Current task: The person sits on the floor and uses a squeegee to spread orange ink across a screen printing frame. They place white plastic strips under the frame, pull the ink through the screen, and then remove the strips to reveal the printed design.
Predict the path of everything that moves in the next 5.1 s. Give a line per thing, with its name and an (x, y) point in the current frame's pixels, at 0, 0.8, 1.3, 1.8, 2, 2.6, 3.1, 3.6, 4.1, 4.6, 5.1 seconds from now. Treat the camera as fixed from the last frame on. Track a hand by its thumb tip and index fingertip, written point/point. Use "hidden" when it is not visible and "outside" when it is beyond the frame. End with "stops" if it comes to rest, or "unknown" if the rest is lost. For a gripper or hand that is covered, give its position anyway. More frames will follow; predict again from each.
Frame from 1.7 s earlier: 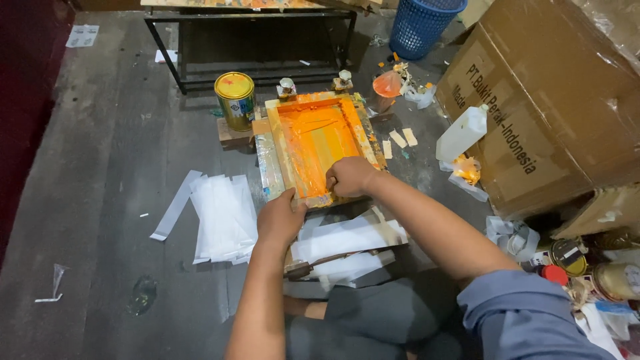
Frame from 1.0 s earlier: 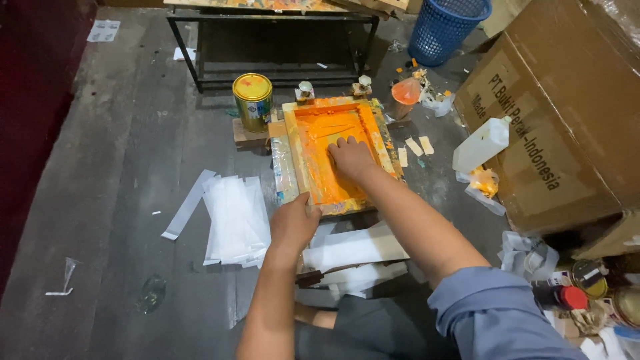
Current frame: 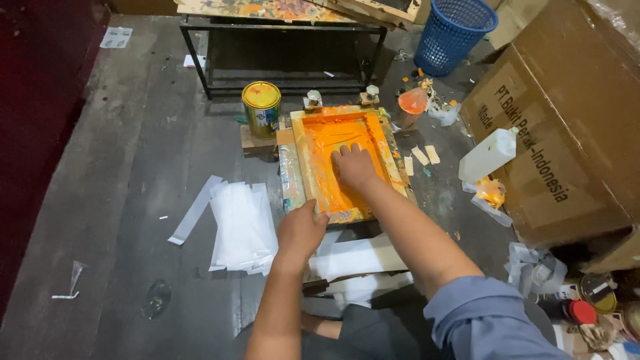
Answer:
wooden squeegee: (337, 165) (341, 154) (355, 204) (409, 211) (412, 204) (423, 215) (424, 216) (451, 217) (482, 193) stops
wooden screen printing frame with orange ink: (342, 163) (342, 163) (344, 161) (349, 161) (351, 162) (350, 165) (350, 167) (356, 166) (359, 160) (362, 154) (358, 152)
left hand: (324, 215)/(311, 204) (324, 215)/(310, 203) (323, 214)/(310, 201) (324, 220)/(311, 203) (325, 228)/(316, 206) (321, 232)/(308, 208) (324, 229)/(321, 209) (320, 225)/(318, 211) (325, 213)/(320, 199) (326, 196)/(317, 183) (325, 198)/(310, 184)
right hand: (337, 166)/(338, 163) (349, 162)/(343, 157) (362, 209)/(355, 203) (407, 217)/(389, 192) (405, 207)/(385, 184) (398, 218)/(383, 191) (389, 219)/(382, 190) (394, 210)/(390, 179) (389, 261)/(374, 247) (348, 243)/(343, 215) (350, 227)/(354, 218)

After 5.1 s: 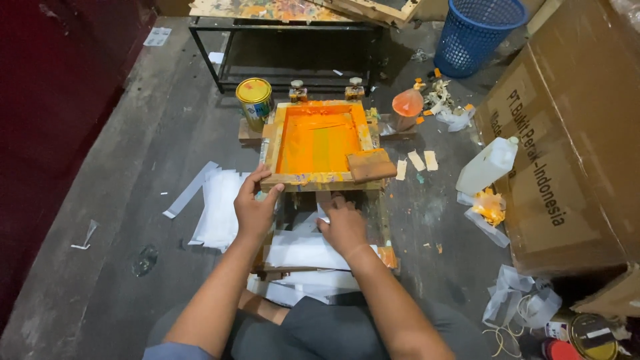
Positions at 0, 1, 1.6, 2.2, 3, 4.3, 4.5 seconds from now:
translucent white plastic strip: (324, 203) (334, 206) (310, 242) (312, 209) (314, 192) (298, 205) (299, 206)
left hand: (283, 185)/(270, 171) (285, 190)/(271, 176) (290, 202)/(269, 179) (293, 214)/(283, 199) (326, 222)/(323, 218) (261, 181)/(260, 180) (260, 181)/(260, 179)
right hand: (316, 220)/(326, 213) (340, 215)/(339, 205) (353, 256)/(327, 246) (357, 237)/(331, 209) (327, 228)/(322, 190) (325, 241)/(311, 208) (323, 241)/(312, 209)

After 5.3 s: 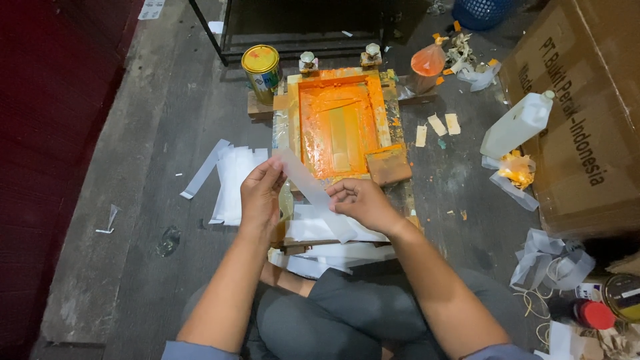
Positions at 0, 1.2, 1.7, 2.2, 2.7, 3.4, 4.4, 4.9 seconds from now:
translucent white plastic strip: (313, 193) (343, 160) (350, 158) (360, 165) (363, 179) (365, 181) (249, 174) (243, 188)
left hand: (279, 163)/(278, 159) (327, 202)/(332, 199) (329, 206)/(332, 203) (330, 213)/(332, 212) (330, 220)/(332, 221) (324, 220)/(326, 216) (252, 210)/(248, 206) (246, 224)/(247, 221)
right hand: (334, 210)/(328, 195) (333, 199)/(334, 181) (345, 191)/(345, 176) (358, 177)/(363, 163) (376, 161)/(384, 151) (402, 156)/(406, 149) (251, 155)/(243, 149) (248, 170)/(240, 159)

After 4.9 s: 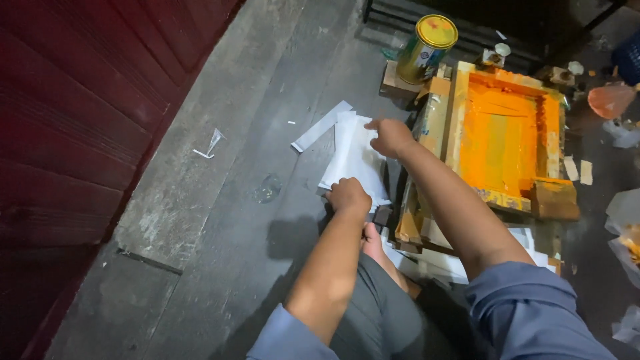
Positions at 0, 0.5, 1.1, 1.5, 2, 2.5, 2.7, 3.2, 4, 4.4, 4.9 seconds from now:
translucent white plastic strip: hidden hidden hidden hidden hidden hidden hidden (483, 226) (480, 229) (508, 225) (496, 210)
left hand: (359, 197)/(356, 193) (362, 197)/(354, 193) (370, 189)/(349, 174) (401, 181)/(361, 154) (482, 250)/(480, 203) (456, 257)/(460, 231) (461, 252)/(463, 225) (446, 225)/(455, 207) (445, 229)/(456, 213) (477, 239)/(486, 211) (494, 218)/(486, 209)
right hand: (374, 142)/(368, 127) (369, 151)/(358, 132) (374, 157)/(364, 126) (449, 204)/(442, 164) (543, 251)/(543, 230) (500, 262)/(498, 241) (496, 262)/(494, 239) (509, 248)/(505, 229) (503, 246)/(501, 228) (529, 235)/(526, 222) (486, 236)/(494, 207)

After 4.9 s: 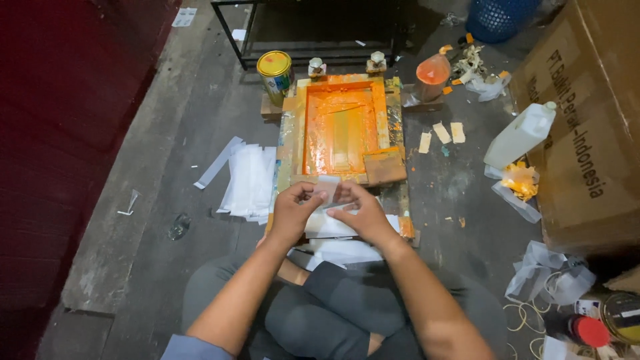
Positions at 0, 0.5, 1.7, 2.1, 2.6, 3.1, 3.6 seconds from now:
translucent white plastic strip: (329, 191) (318, 188) (361, 173) (365, 176) (368, 182) (371, 183) (370, 191)
left hand: (328, 198)/(323, 193) (303, 184)/(296, 176) (333, 207)/(330, 201) (334, 215)/(331, 210) (332, 220)/(332, 214) (336, 216)/(330, 215) (330, 218)/(336, 209)
right hand: (330, 215)/(335, 189) (348, 200)/(347, 196) (339, 205)/(345, 187) (359, 189)/(365, 174) (388, 173)/(394, 164) (404, 163)/(405, 156) (404, 169)/(402, 150)

